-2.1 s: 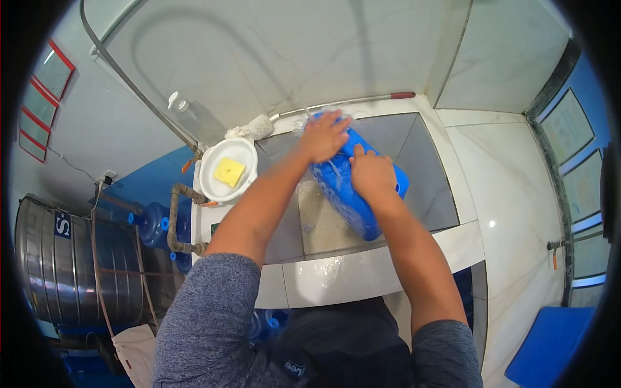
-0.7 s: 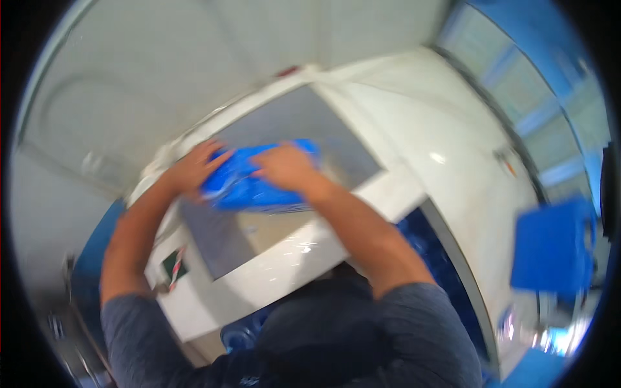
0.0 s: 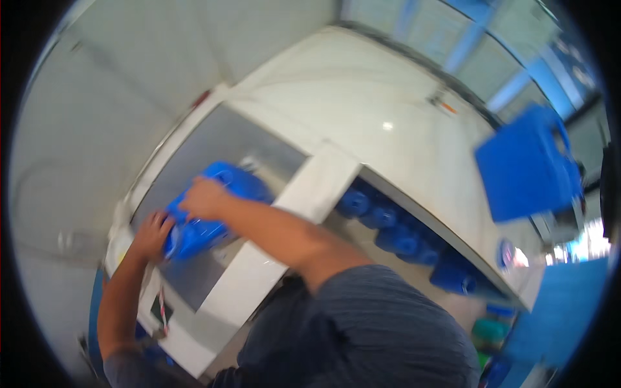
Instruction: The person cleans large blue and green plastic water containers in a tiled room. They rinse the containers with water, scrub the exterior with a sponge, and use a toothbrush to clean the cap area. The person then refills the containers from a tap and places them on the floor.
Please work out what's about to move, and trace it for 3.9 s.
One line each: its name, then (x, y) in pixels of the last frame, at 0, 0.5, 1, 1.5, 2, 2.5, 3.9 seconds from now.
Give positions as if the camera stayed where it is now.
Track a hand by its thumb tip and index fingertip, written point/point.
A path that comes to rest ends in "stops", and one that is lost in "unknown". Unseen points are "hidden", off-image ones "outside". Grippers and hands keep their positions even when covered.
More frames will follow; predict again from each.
blue plastic jerrycan with soap suds: (215, 211) (203, 205) (201, 201) (207, 193) (205, 192) (200, 193) (220, 176)
round blue screw cap: (167, 236) (193, 272) (201, 306) stops
left hand: (168, 256)/(172, 217) (212, 288)/(173, 254) (162, 195)/(158, 201) (170, 174)/(173, 176) (174, 178)/(172, 179) (172, 187)/(166, 185) (147, 163)/(155, 166)
right hand: (192, 221)/(192, 210) (194, 190)/(190, 179) (179, 190)/(181, 180) (178, 186)/(182, 177) (183, 170)/(189, 162) (185, 168)/(193, 159) (280, 140)/(282, 128)

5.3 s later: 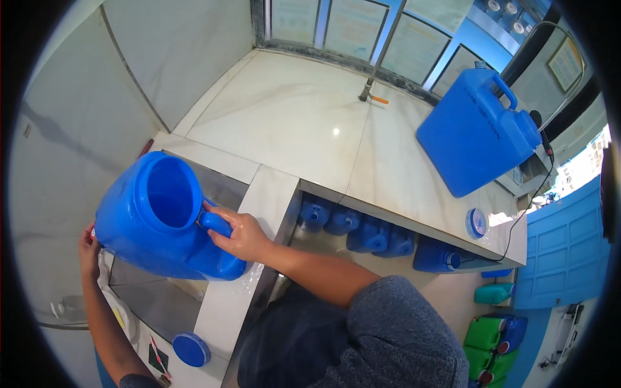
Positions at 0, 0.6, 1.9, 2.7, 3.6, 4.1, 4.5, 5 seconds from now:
blue plastic jerrycan with soap suds: (163, 221) (181, 220) (169, 260) (177, 264) (170, 255) (168, 243) stops
left hand: (101, 233)/(97, 228) (94, 224)/(84, 220) (139, 265)/(132, 266) (142, 289)/(147, 293) (150, 254)/(141, 256) (138, 230)/(134, 234) (117, 224)/(131, 238) (117, 228)/(128, 249)
right hand: (212, 232)/(205, 207) (228, 196)/(225, 184) (108, 244)/(107, 244) (99, 243)/(101, 245) (94, 249)/(95, 248) (173, 296)/(168, 294) (268, 241)/(252, 219) (274, 110)/(285, 99)

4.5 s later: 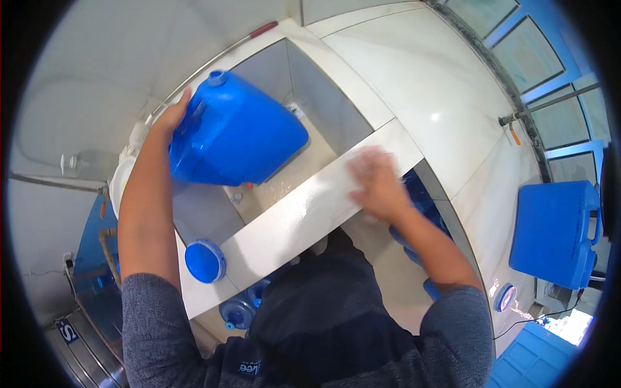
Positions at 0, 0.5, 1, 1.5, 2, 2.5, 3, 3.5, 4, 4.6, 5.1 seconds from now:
blue plastic jerrycan with soap suds: (236, 131) (236, 131) (229, 157) (238, 174) stops
left hand: (193, 86)/(200, 107) (191, 91)/(190, 117) (224, 136)/(214, 142) (129, 184)/(126, 186) (114, 174)/(108, 175) (196, 147)/(188, 133) (571, 192)/(567, 170) (601, 184)/(587, 158) (597, 179)/(586, 163) (599, 183)/(593, 176) (594, 165)/(586, 150)
right hand: (357, 194)/(357, 164) (424, 73)/(438, 71) (177, 105)/(178, 107) (200, 108)/(204, 104) (426, 219)/(422, 215) (518, 293)/(517, 291) (556, 228)/(555, 221) (551, 224)/(551, 218) (509, 336)/(509, 332) (478, 366)/(479, 366) (541, 338)/(542, 335)

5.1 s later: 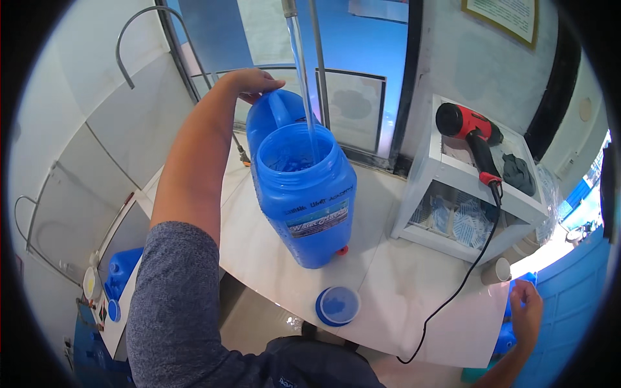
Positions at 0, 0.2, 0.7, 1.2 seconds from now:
dark grey cloth: (518, 174) (518, 174) (516, 168) (546, 166)
left hand: (282, 83)/(273, 89) (286, 85)/(270, 92) (263, 82)/(271, 97) (266, 204)/(267, 193)
right hand: (519, 292)/(520, 285) (530, 281)/(532, 275) (512, 175)/(524, 163) (543, 176)/(551, 144)

